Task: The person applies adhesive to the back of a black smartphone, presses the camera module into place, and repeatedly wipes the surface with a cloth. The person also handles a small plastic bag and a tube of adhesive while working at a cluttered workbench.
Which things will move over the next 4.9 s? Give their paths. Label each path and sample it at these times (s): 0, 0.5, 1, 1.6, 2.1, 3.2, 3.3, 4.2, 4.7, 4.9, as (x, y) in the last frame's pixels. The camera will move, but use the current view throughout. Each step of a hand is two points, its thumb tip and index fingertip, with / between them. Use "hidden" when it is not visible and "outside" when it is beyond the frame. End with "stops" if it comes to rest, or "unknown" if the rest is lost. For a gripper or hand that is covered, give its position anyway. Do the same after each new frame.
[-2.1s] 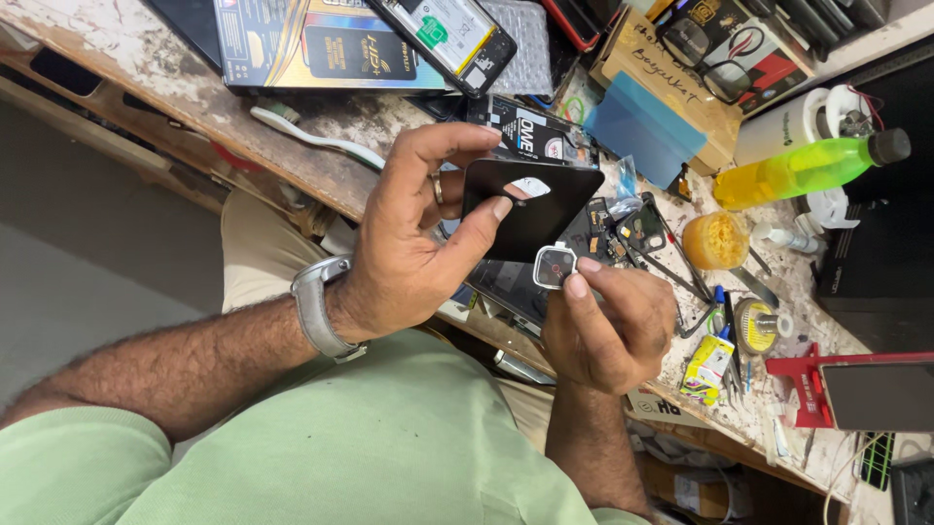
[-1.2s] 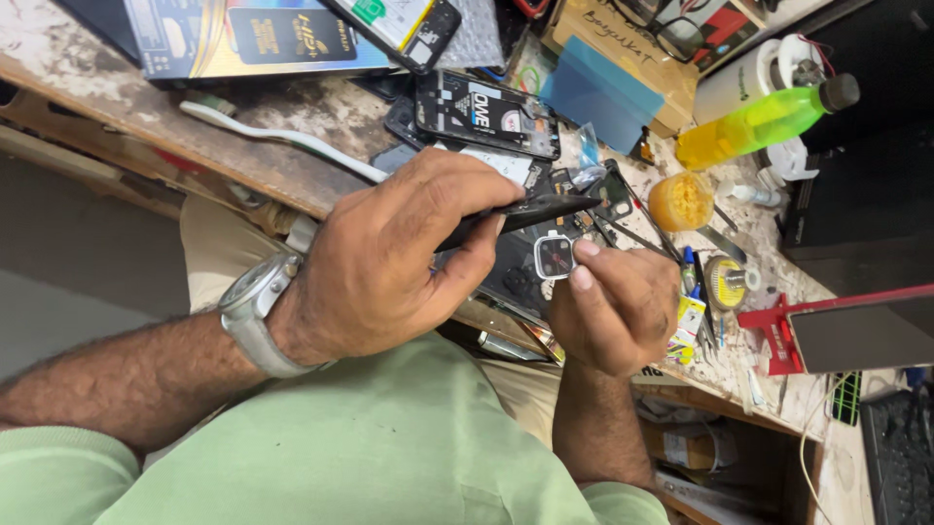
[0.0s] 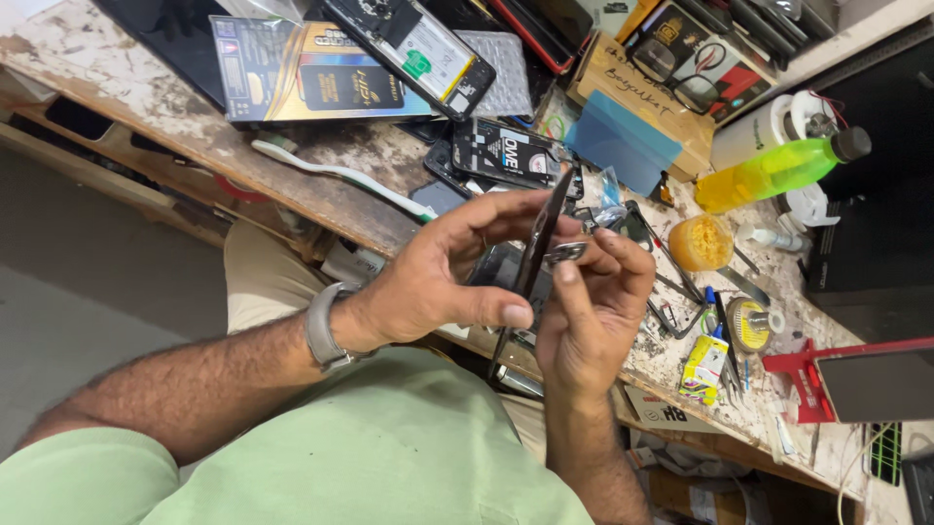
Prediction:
black phone back cover: (531, 265) (576, 276) (594, 273) (589, 268) (585, 262) (555, 220) (555, 220) (564, 245) (553, 220) (553, 221)
square camera lens cover: (565, 252) (617, 262) (632, 267) (627, 265) (622, 261) (601, 238) (602, 238) (594, 241) (577, 212) (573, 204)
left hand: (530, 323)/(555, 192) (597, 361)/(597, 202) (598, 348)/(602, 199) (584, 340)/(594, 196) (577, 337)/(586, 193) (553, 295)/(550, 147) (555, 296)/(550, 149) (548, 295)/(542, 156) (547, 273)/(541, 135) (545, 271)/(546, 135)
right hand: (562, 270)/(604, 244) (631, 282)/(605, 230) (649, 281)/(616, 228) (631, 286)/(610, 236) (634, 272)/(607, 230) (622, 246)/(597, 210) (622, 249)/(596, 212) (601, 274)/(589, 224) (630, 255)/(589, 204) (583, 233)/(597, 194)

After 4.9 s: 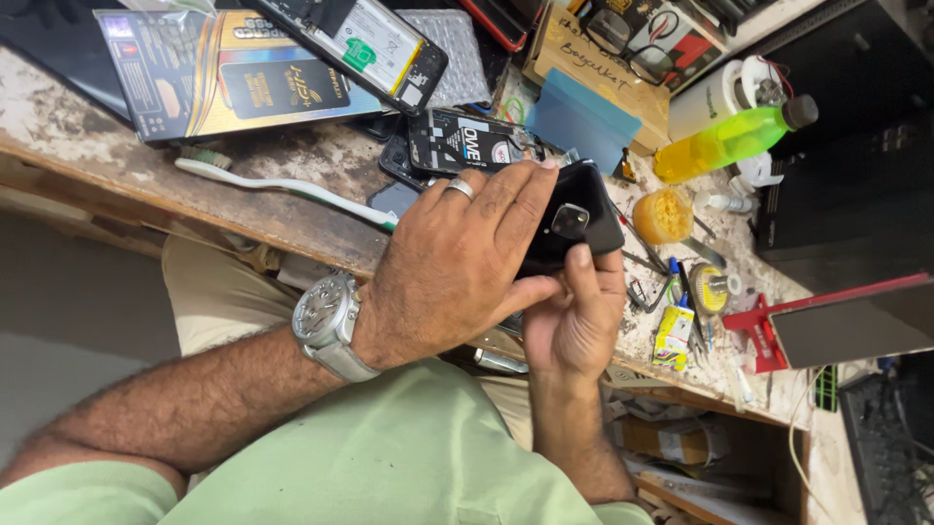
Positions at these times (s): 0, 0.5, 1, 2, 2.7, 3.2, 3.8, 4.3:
black phone back cover: (552, 241) (521, 278) (521, 280) (518, 270) (521, 272) (521, 269) (553, 244) (503, 247)
square camera lens cover: (571, 222) (560, 239) (560, 243) (547, 235) (547, 235) (547, 234) (546, 234) (491, 195)
left hand: (550, 295)/(545, 161) (543, 246)/(531, 242) (543, 246)/(543, 251) (528, 241)/(534, 228) (527, 242)/(532, 214) (523, 232)/(526, 194) (534, 280)/(539, 164) (407, 166)/(540, 162)
right hand: (580, 247)/(588, 202) (574, 257)/(576, 236) (571, 260)/(592, 242) (559, 252)/(606, 234) (564, 246)/(601, 223) (566, 246)/(605, 223) (520, 276)/(563, 292) (537, 271)/(533, 256)

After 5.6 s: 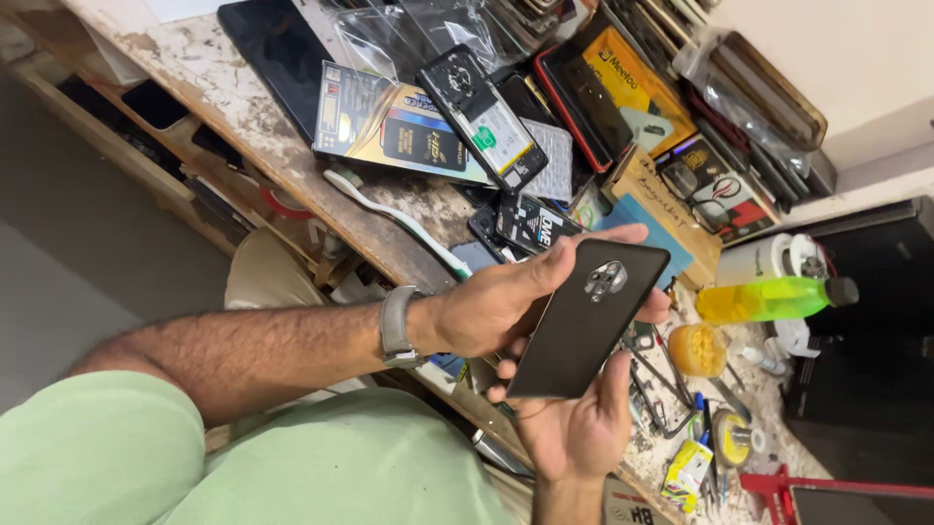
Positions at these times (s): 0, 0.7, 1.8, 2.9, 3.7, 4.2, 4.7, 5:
black phone back cover: (587, 321) (587, 223) (438, 62) (481, 130) (509, 217) (498, 235) (516, 284) (532, 332)
square camera lens cover: (604, 280) (607, 168) (420, 25) (453, 99) (483, 172) (473, 192) (505, 247) (536, 298)
black smartphone body: (482, 120) (482, 120) (482, 120) (507, 148) (511, 215) (490, 226) (501, 273) (504, 315)
left hand: (553, 241)/(634, 233) (410, 148)/(507, 152) (366, 208)/(396, 169) (443, 136)/(452, 97) (462, 206)/(484, 174) (461, 218)/(483, 183) (487, 266)/(506, 233) (510, 314)/(532, 285)
right hand: (631, 359)/(559, 315) (610, 282)/(569, 217) (433, 118)/(454, 65) (474, 203)/(524, 142) (583, 313)/(576, 294) (561, 331)/(567, 310) (553, 318)/(568, 293) (576, 311)/(580, 304)

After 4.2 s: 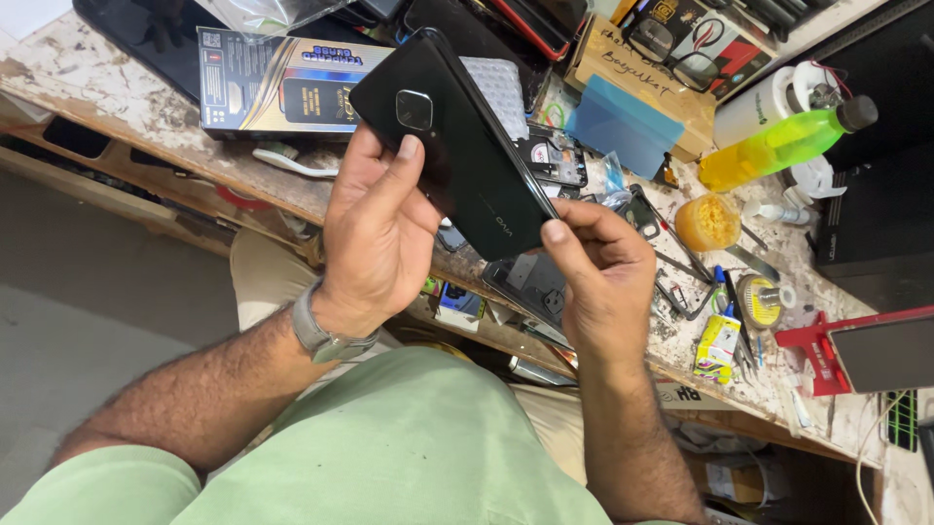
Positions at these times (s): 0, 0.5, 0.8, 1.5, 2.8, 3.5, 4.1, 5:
black phone back cover: (455, 149) (489, 196) (520, 240) (524, 271) hidden hidden hidden hidden
square camera lens cover: (414, 109) (466, 159) (514, 205) (522, 240) hidden hidden hidden hidden
black smartphone body: (464, 146) (490, 192) (506, 234) (459, 259) (487, 232) (513, 283) (524, 293) (529, 290)
small thin phone side button: hidden hidden hidden hidden hidden hidden (729, 269) (697, 305)
left hand: (406, 140)/(419, 95) (452, 185)/(462, 144) (491, 228)/(507, 192) (483, 221)/(502, 224) (576, 256)/(586, 244) (574, 280)/(583, 240) (585, 291)/(598, 224) (584, 268)/(607, 249)
right hand: (551, 231)/(554, 208) (538, 219)/(548, 190) (559, 205)/(563, 197) (572, 215)/(562, 212) (691, 311)/(691, 302) (690, 297)/(692, 298) (737, 278)/(746, 277) (707, 315)/(736, 314)

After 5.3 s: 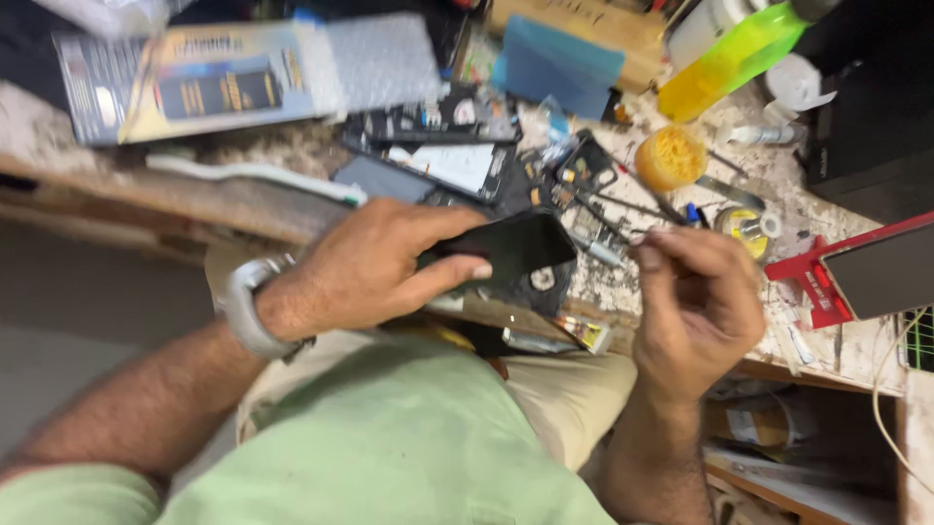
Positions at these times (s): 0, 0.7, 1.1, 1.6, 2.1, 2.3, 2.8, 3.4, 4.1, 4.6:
black smartphone body: (504, 251) (524, 281) (525, 280) (519, 277) (509, 283) (506, 285) (497, 290) (486, 283) (460, 262) (496, 276)
small thin phone side button: (633, 245) (559, 288) (558, 286) (544, 281) (537, 283) (533, 285) hidden hidden hidden hidden
left hand: (484, 278)/(489, 243) (449, 303)/(452, 277) (454, 298)/(466, 270) (453, 294)/(465, 266) (429, 311)/(451, 276) (433, 313)/(449, 281) (429, 310)/(433, 283) (413, 312)/(426, 281) (383, 288)/(399, 259) (422, 295)/(443, 258)
right hand: (650, 240)/(663, 239) (565, 286)/(577, 285) (566, 279)/(577, 283) (548, 283)/(553, 277) (542, 289)/(572, 267) (544, 290)/(555, 288) (522, 299)/(537, 276) (566, 268)/(571, 273) (738, 224)/(729, 240) (524, 299)/(536, 228)

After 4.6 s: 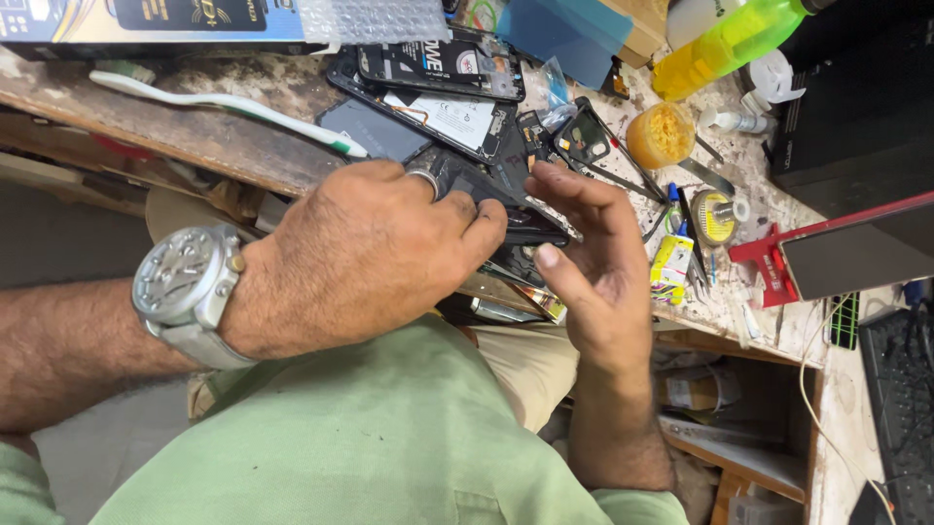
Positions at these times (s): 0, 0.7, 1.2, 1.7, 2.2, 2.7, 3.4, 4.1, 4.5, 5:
black smartphone body: (522, 233) (476, 180) (483, 190) (477, 161) (477, 163) (464, 166) (473, 175) (461, 174) stops
left hand: (446, 248)/(470, 210) (467, 185)/(468, 162) (475, 199)/(486, 168) (464, 166)/(480, 130) (464, 173)/(484, 131) (452, 175)/(467, 141) (464, 196)/(473, 161) (452, 186)/(463, 152) (447, 191)/(466, 139) (447, 188)/(465, 131)
right hand: (543, 258)/(560, 189) (530, 202)/(533, 195) (538, 182)/(549, 168) (502, 219)/(539, 181) (503, 219)/(536, 178) (494, 215)/(527, 182) (514, 190)/(540, 188) (521, 204)/(529, 176) (514, 218)/(521, 208) (517, 208)/(522, 197)

